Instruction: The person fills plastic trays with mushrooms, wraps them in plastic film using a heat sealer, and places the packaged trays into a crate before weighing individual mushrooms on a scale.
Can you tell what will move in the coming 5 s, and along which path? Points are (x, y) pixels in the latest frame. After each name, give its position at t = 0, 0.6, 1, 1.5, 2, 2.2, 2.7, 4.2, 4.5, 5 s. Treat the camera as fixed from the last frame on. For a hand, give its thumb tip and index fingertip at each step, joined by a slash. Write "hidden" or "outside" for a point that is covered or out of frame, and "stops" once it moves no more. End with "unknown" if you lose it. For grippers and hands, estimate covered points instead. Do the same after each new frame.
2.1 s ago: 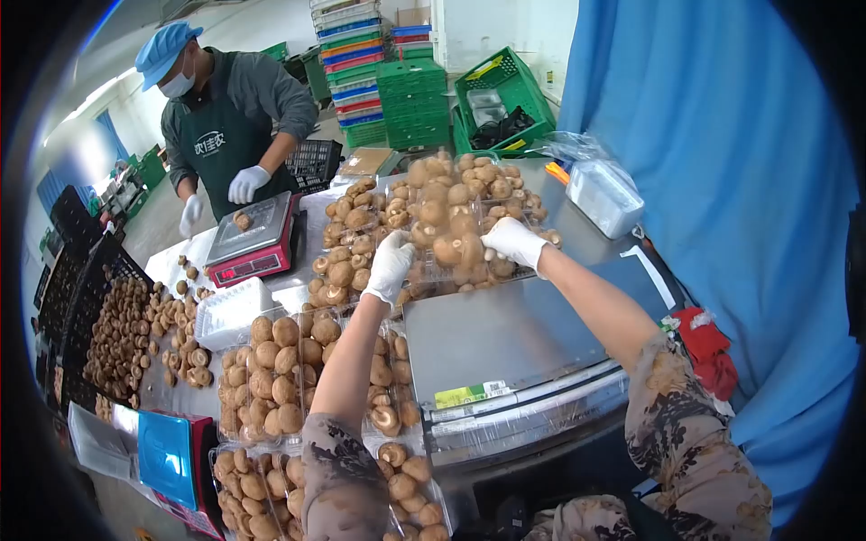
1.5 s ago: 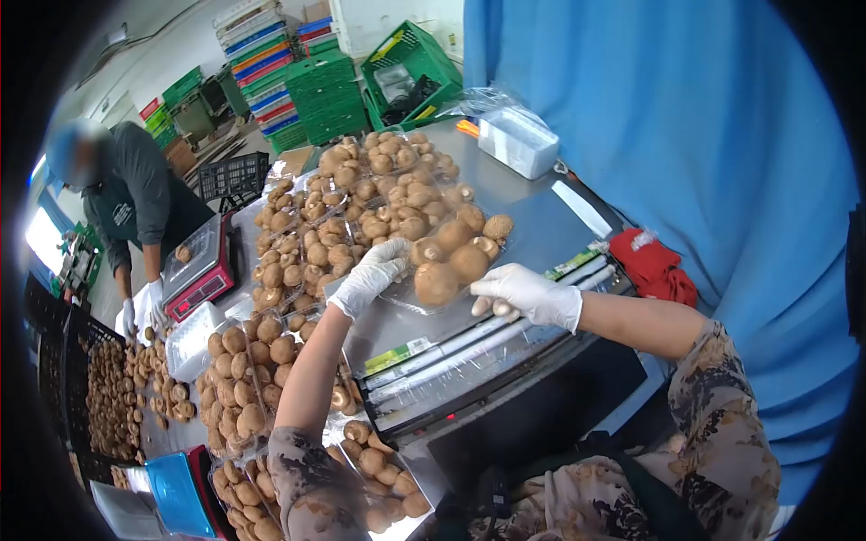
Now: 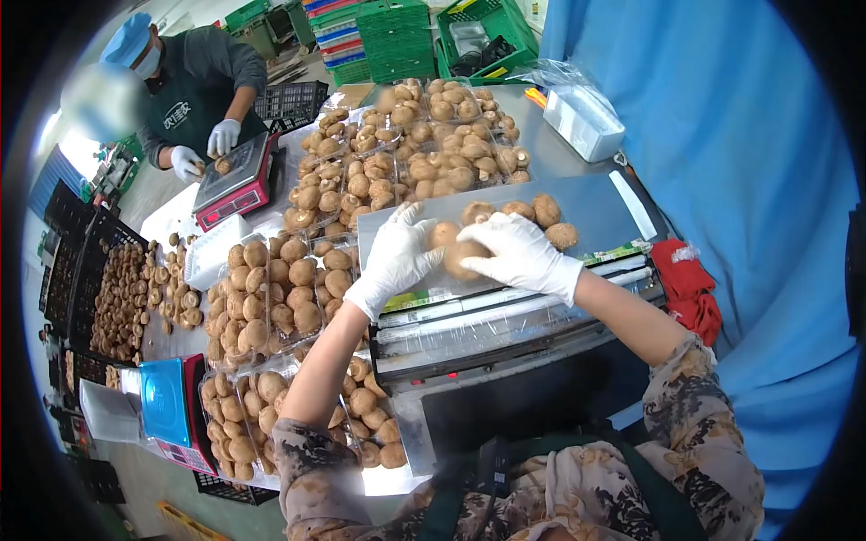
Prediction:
clear plastic tray of mushrooms: (492, 239) (504, 241) (507, 241) (511, 240) (508, 240) stops
left hand: (447, 252)/(433, 217) (453, 245)/(442, 204) (462, 245)/(459, 210) (477, 214)/(467, 195) (477, 213)/(476, 218) (417, 211)/(410, 208) (419, 254)/(409, 258) (438, 210)/(441, 206) (436, 207)/(437, 215) (411, 243)/(416, 257)
right hand: (470, 258)/(467, 237) (564, 190)/(561, 174) (555, 221)/(559, 195) (571, 212)/(569, 199) (562, 215)/(564, 193) (578, 214)/(581, 215) (586, 228)/(588, 230) (551, 188)/(540, 192) (557, 189)/(555, 200) (576, 211)/(577, 228)

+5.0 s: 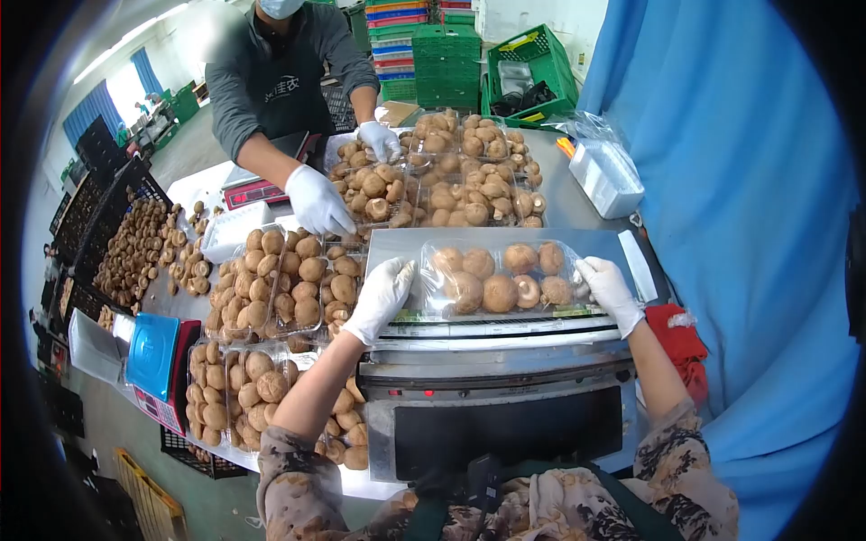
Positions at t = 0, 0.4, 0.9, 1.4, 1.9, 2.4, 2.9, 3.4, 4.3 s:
clear plastic tray of mushrooms: (501, 279) (516, 326) (509, 415) (505, 441) (536, 511) outside outside outside hidden
sheet of clear plastic film: (498, 279) (517, 327) (512, 414) (509, 441) (542, 514) outside outside outside hidden
left hand: (416, 264)/(418, 278) (424, 313)/(436, 325) (404, 403)/(412, 409) (430, 426)/(441, 421) (471, 465)/(501, 466) (548, 504)/(554, 513) (658, 532)/(659, 526) outside (361, 252)/(371, 241)
right hand: (576, 262)/(576, 279) (609, 306)/(604, 318) (607, 390)/(605, 403) (561, 425)/(560, 412) (626, 481)/(600, 484) outside/(602, 535) outside outside (582, 400)/(572, 391)

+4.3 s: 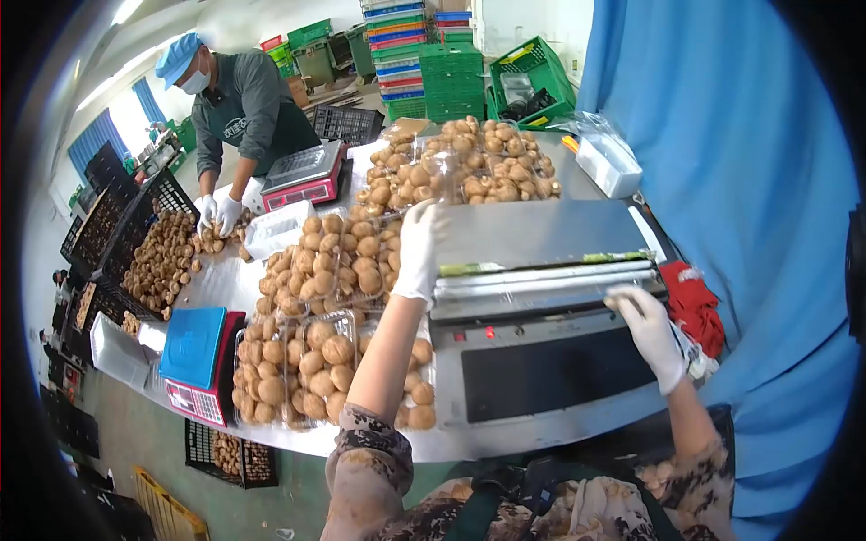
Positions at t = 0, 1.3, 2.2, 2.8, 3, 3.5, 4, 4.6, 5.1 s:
clear plastic tray of mushrooms: (410, 183) (446, 171) (540, 230) (534, 234) (535, 231) (533, 232) (532, 228) (537, 229) (542, 230)
brown mushroom: hidden hidden (523, 215) (522, 217) (514, 217) (509, 226) (501, 205) (225, 465) hidden
left hand: (435, 208)/(438, 204) (418, 192)/(415, 186) (503, 223)/(526, 207) (506, 226)/(531, 204) (509, 225)/(515, 206) (502, 220)/(510, 207) (498, 217)/(496, 193) (212, 468)/(216, 457) (196, 462)/(197, 456)
right hand: (622, 300)/(612, 297) (480, 163)/(479, 170) (573, 214)/(570, 211) (545, 223)/(542, 213) (547, 222)/(544, 214) (546, 222)/(542, 213) (551, 216)/(549, 201) (492, 258)/(478, 244) (322, 324)/(314, 312)

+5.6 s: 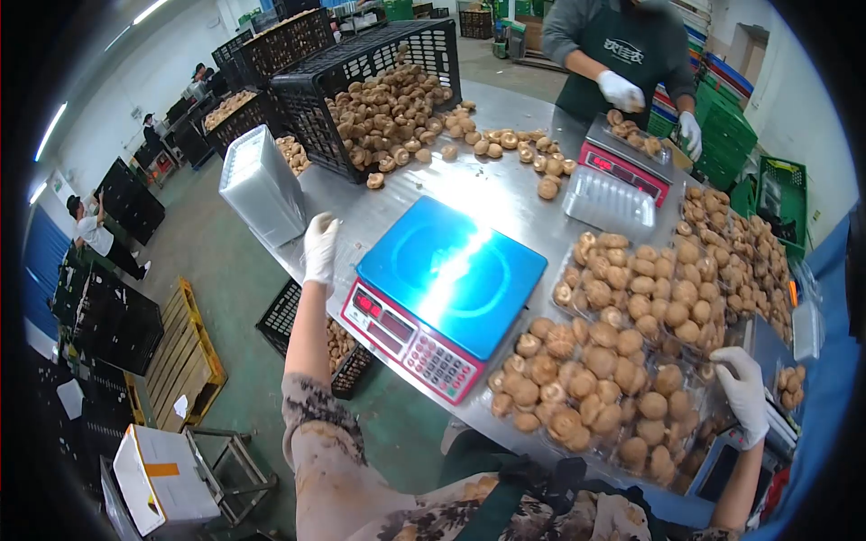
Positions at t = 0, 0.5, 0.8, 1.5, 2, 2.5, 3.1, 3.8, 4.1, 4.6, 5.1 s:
round brown mushroom: (375, 180) (373, 177) (375, 175) (461, 186) (471, 195) (448, 175) (452, 193) stops
round brown mushroom: (547, 189) (547, 189) (547, 189) (547, 189) (547, 189) (547, 189) (537, 172) (675, 315) (737, 472) (784, 458) (801, 403)
left hand: (335, 222)/(330, 215) (384, 187)/(381, 176) (374, 180)/(375, 179) (443, 167)/(459, 184) (453, 181)/(469, 185) (444, 172)/(449, 171) (448, 174)/(445, 170) (677, 338)/(677, 295) (740, 479)/(744, 458) (786, 406)/(792, 387) (801, 394)/(800, 382)
right hand: (723, 370)/(720, 360) (675, 317)/(673, 318) (659, 294)/(657, 291) (469, 194)/(463, 158) (470, 207)/(473, 169) (546, 201)/(548, 192) (536, 181)/(536, 165) (667, 350)/(693, 302) (724, 488)/(756, 464) (778, 467)/(792, 452) (799, 410)/(806, 399)

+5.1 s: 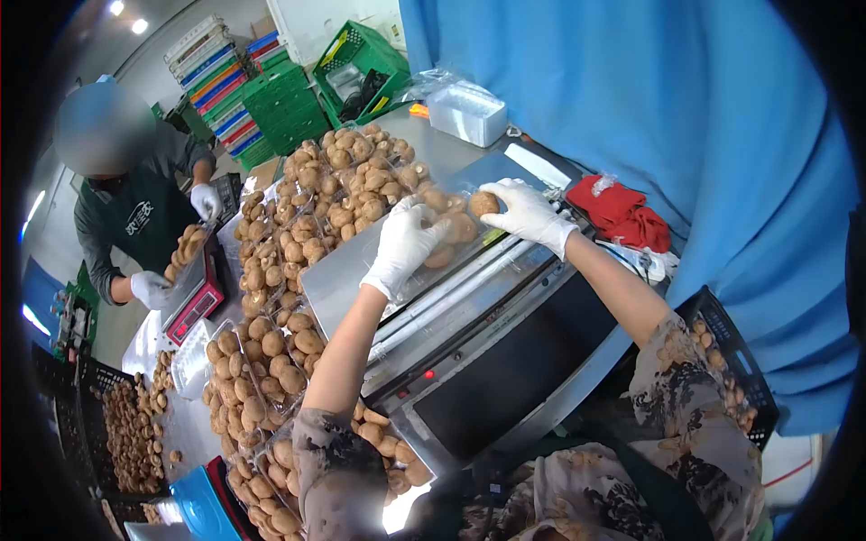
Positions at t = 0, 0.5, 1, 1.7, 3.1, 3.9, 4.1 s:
clear plastic tray of mushrooms: (447, 227) (431, 237) (426, 238) (430, 238) (423, 240) stops
round brown mushroom: (483, 206) (485, 203) (431, 205) stops
left hand: (446, 223)/(432, 214) (383, 230)/(375, 236) (412, 239)/(402, 226) (397, 229)/(396, 230) (372, 238)/(377, 252) (370, 239)/(369, 245) (370, 241)/(374, 244)
right hand: (487, 219)/(487, 191) (485, 218)/(477, 189) (434, 209)/(421, 197) (459, 226)/(450, 210) (452, 210)/(428, 196) (472, 227)/(445, 217) (463, 229)/(450, 214)

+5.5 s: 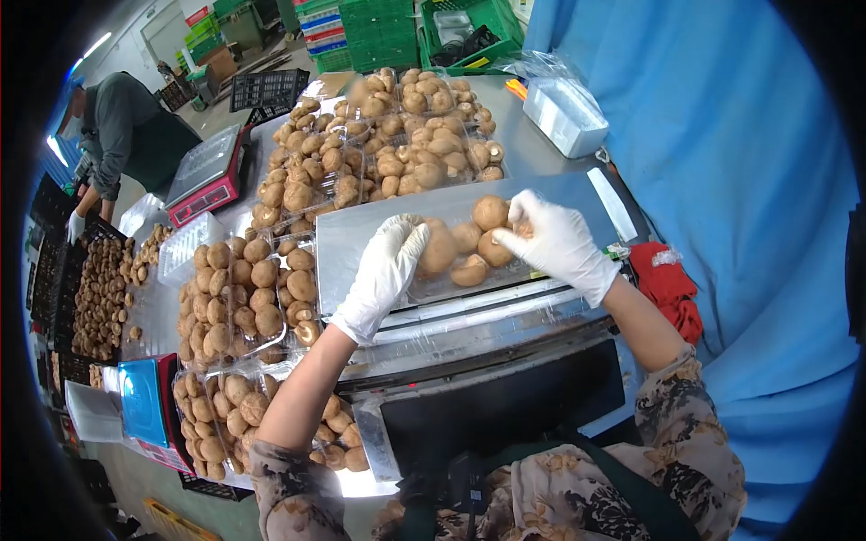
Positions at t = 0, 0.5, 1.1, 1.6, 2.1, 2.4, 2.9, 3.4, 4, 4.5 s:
clear plastic tray of mushrooms: (467, 243) (484, 243) (487, 242) (481, 243) (478, 244) (483, 240) (486, 244) (477, 245) stops
sheet of clear plastic film: hidden hidden hidden hidden hidden hidden (486, 329) (486, 329) (481, 338) (508, 373)
left hand: (425, 230)/(420, 222) (458, 254)/(442, 210) (465, 260)/(459, 243) (437, 241)/(437, 216) (442, 244)/(441, 219) (472, 259)/(449, 214) (419, 244)/(400, 213) (404, 263)/(389, 270) (378, 356)/(363, 353) (340, 432)/(349, 456)
right hand: (503, 233)/(524, 213) (521, 255)/(520, 206) (524, 256)/(525, 209) (481, 272)/(487, 246) (487, 261)/(492, 240) (507, 224)/(504, 189) (550, 205)/(544, 189) (552, 226)/(555, 227) (592, 301)/(608, 306) (667, 348)/(680, 370)

